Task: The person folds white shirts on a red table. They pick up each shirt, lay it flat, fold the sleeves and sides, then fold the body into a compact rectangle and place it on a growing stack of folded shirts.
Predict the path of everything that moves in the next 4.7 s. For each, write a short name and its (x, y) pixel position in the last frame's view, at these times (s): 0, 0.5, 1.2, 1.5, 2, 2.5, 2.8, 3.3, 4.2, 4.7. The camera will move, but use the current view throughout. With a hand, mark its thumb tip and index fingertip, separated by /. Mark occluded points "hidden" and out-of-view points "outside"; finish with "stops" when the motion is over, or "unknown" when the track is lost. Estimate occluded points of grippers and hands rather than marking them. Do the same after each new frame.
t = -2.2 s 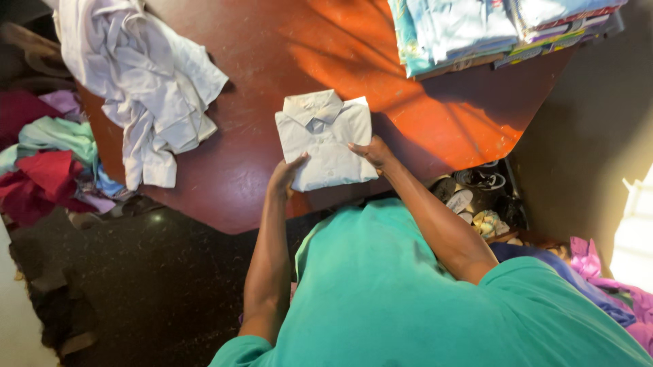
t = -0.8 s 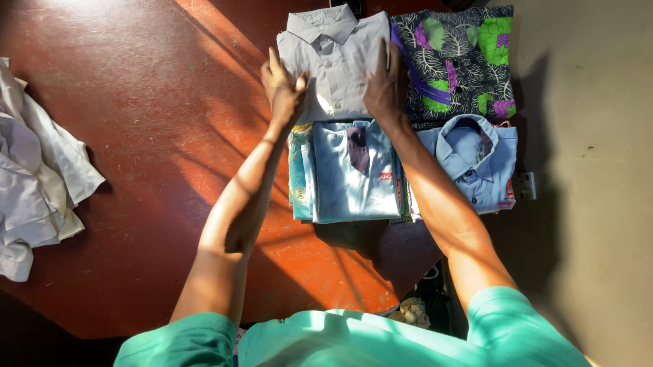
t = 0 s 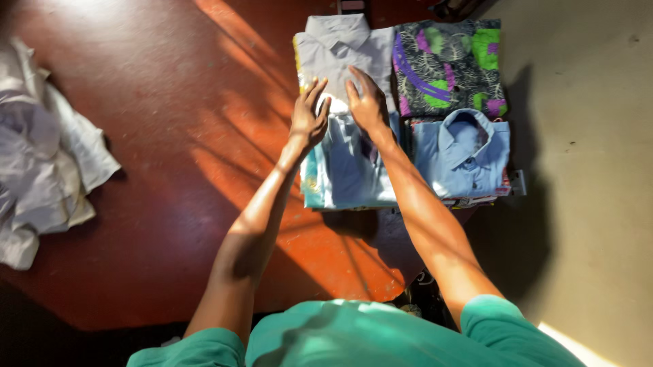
white long-sleeved shirt: (29, 163) (29, 163) (29, 163) (29, 163) (29, 163) (1, 140) outside (16, 182) (53, 204) (115, 270)
left hand: (328, 102)/(324, 82) (207, 286)/(211, 278) (88, 366)/(94, 353) (40, 347)/(51, 334) outside/(14, 259) outside outside outside outside/(31, 351) (61, 326)/(53, 309)
right hand: (349, 84)/(353, 69) (226, 258)/(224, 251) (94, 331)/(99, 323) (36, 317)/(44, 309) outside outside outside (4, 261)/outside (42, 286)/(39, 275) (52, 353)/(46, 331)

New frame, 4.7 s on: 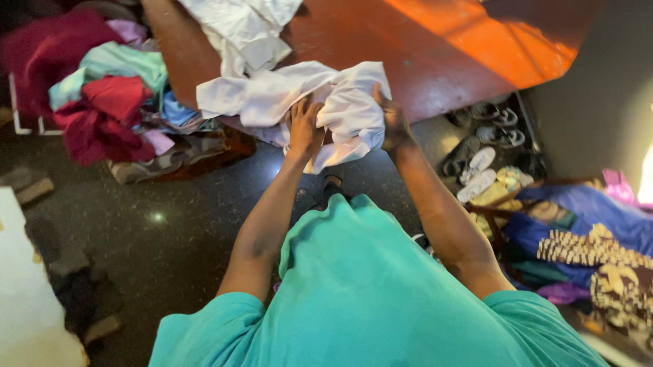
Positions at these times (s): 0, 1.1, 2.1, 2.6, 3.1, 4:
white long-sleeved shirt: (321, 107) (337, 125) (411, 143) (341, 145) (360, 153) (427, 115)
left hand: (323, 122)/(321, 101) (366, 91)/(359, 86) (448, 129)/(448, 125) (349, 145)/(370, 131) (364, 181)/(373, 173) (469, 116)/(467, 116)
right hand: (376, 85)/(350, 86) (395, 127)/(386, 123) (484, 107)/(483, 94) (401, 154)/(395, 150) (413, 137)/(406, 128) (543, 93)/(551, 83)

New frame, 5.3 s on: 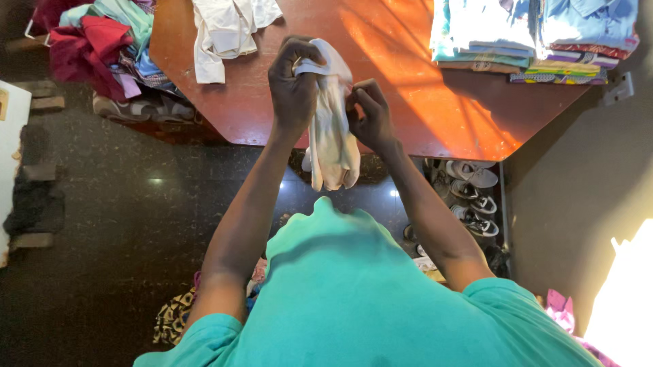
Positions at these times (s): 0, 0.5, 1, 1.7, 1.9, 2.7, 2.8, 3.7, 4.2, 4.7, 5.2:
white long-sleeved shirt: (330, 117) (299, 122) (335, 112) (376, 132) (371, 130) (328, 132) (326, 135) (287, 161) (307, 141) (343, 50) (362, 8)
left hand: (311, 66)/(319, 61) (270, 85)/(271, 84) (315, 104)/(270, 88) (316, 106)/(319, 110) (318, 90)/(316, 97) (329, 107)/(314, 115) (327, 110)/(314, 115) (274, 132)/(265, 140) (241, 116)/(231, 119) outside outside
right hand: (350, 101)/(356, 99) (317, 112)/(320, 99) (351, 69)/(348, 67) (425, 119)/(431, 103) (435, 110)/(434, 106) (339, 152)/(348, 131) (337, 152)/(345, 132) (317, 150)/(317, 149) (372, 105)/(373, 104) (427, 5)/outside outside

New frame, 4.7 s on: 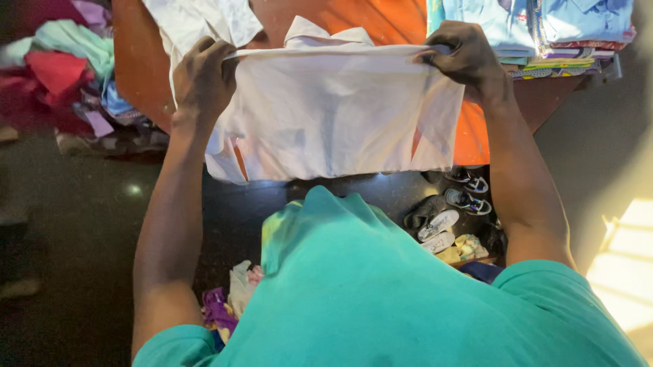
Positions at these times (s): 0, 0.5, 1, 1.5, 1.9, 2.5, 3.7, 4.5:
white long-sleeved shirt: (335, 110) (345, 48) (331, 40) (321, 43) (286, 3) (284, 13) (333, 50) (359, 49)
left hand: (233, 59)/(233, 54) outside outside outside outside (93, 18)/(96, 20) (276, 90)/(276, 66) (401, 92)/(405, 77)
right hand: (419, 59)/(427, 47) outside outside outside outside outside (350, 93)/(348, 75) (465, 66)/(466, 60)

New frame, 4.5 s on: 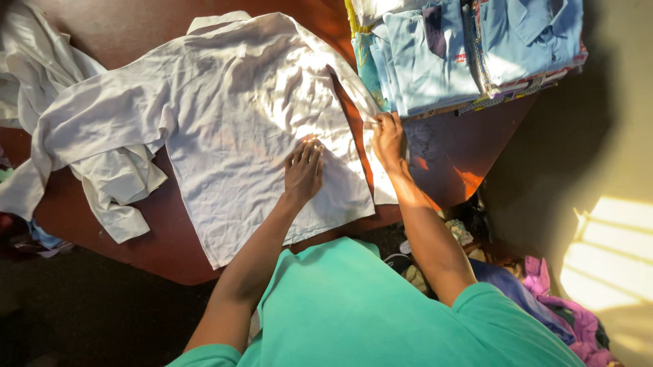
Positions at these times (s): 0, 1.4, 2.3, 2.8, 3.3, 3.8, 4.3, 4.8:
white long-sleeved shirt: (260, 138) (251, 129) (216, 140) (219, 123) (203, 133) (192, 133) (204, 127) (215, 132)
left hand: (320, 164)/(319, 148) (289, 12)/outside (238, 60)/(223, 43) (229, 9)/(222, 14) (180, 64)/(172, 59) (137, 63)/(138, 60) (176, 56)/(160, 40) (253, 83)/(250, 60)
right hand: (378, 123)/(376, 118) (329, 112)/(334, 108) (248, 138)/(246, 126) (248, 131)/(244, 117) (245, 135)/(243, 123) (237, 133)/(234, 122) (238, 141)/(235, 129) (251, 171)/(249, 157)

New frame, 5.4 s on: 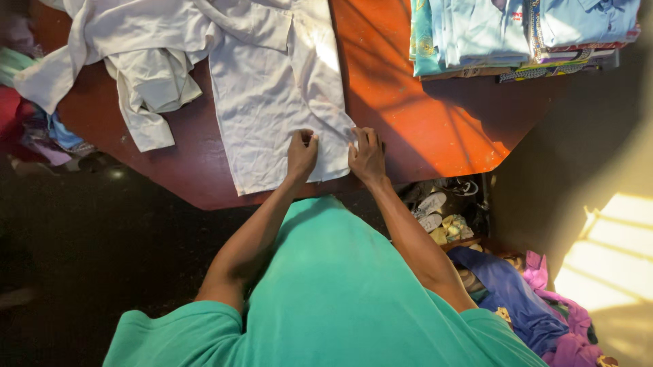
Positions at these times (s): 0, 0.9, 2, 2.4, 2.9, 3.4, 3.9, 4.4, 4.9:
white long-sleeved shirt: (278, 87) (281, 87) (280, 70) (280, 70) (288, 83) (284, 83) (285, 82) (282, 81) (284, 73)
left hand: (316, 135)/(311, 132) (322, 146)/(321, 142) (275, 82)/(261, 68) outside unknown
right hand: (349, 145)/(353, 126) (332, 183)/(343, 155) (317, 104)/(314, 95) (281, 49)/(291, 40) (290, 42)/(294, 40) (295, 15)/(295, 3) outside outside outside

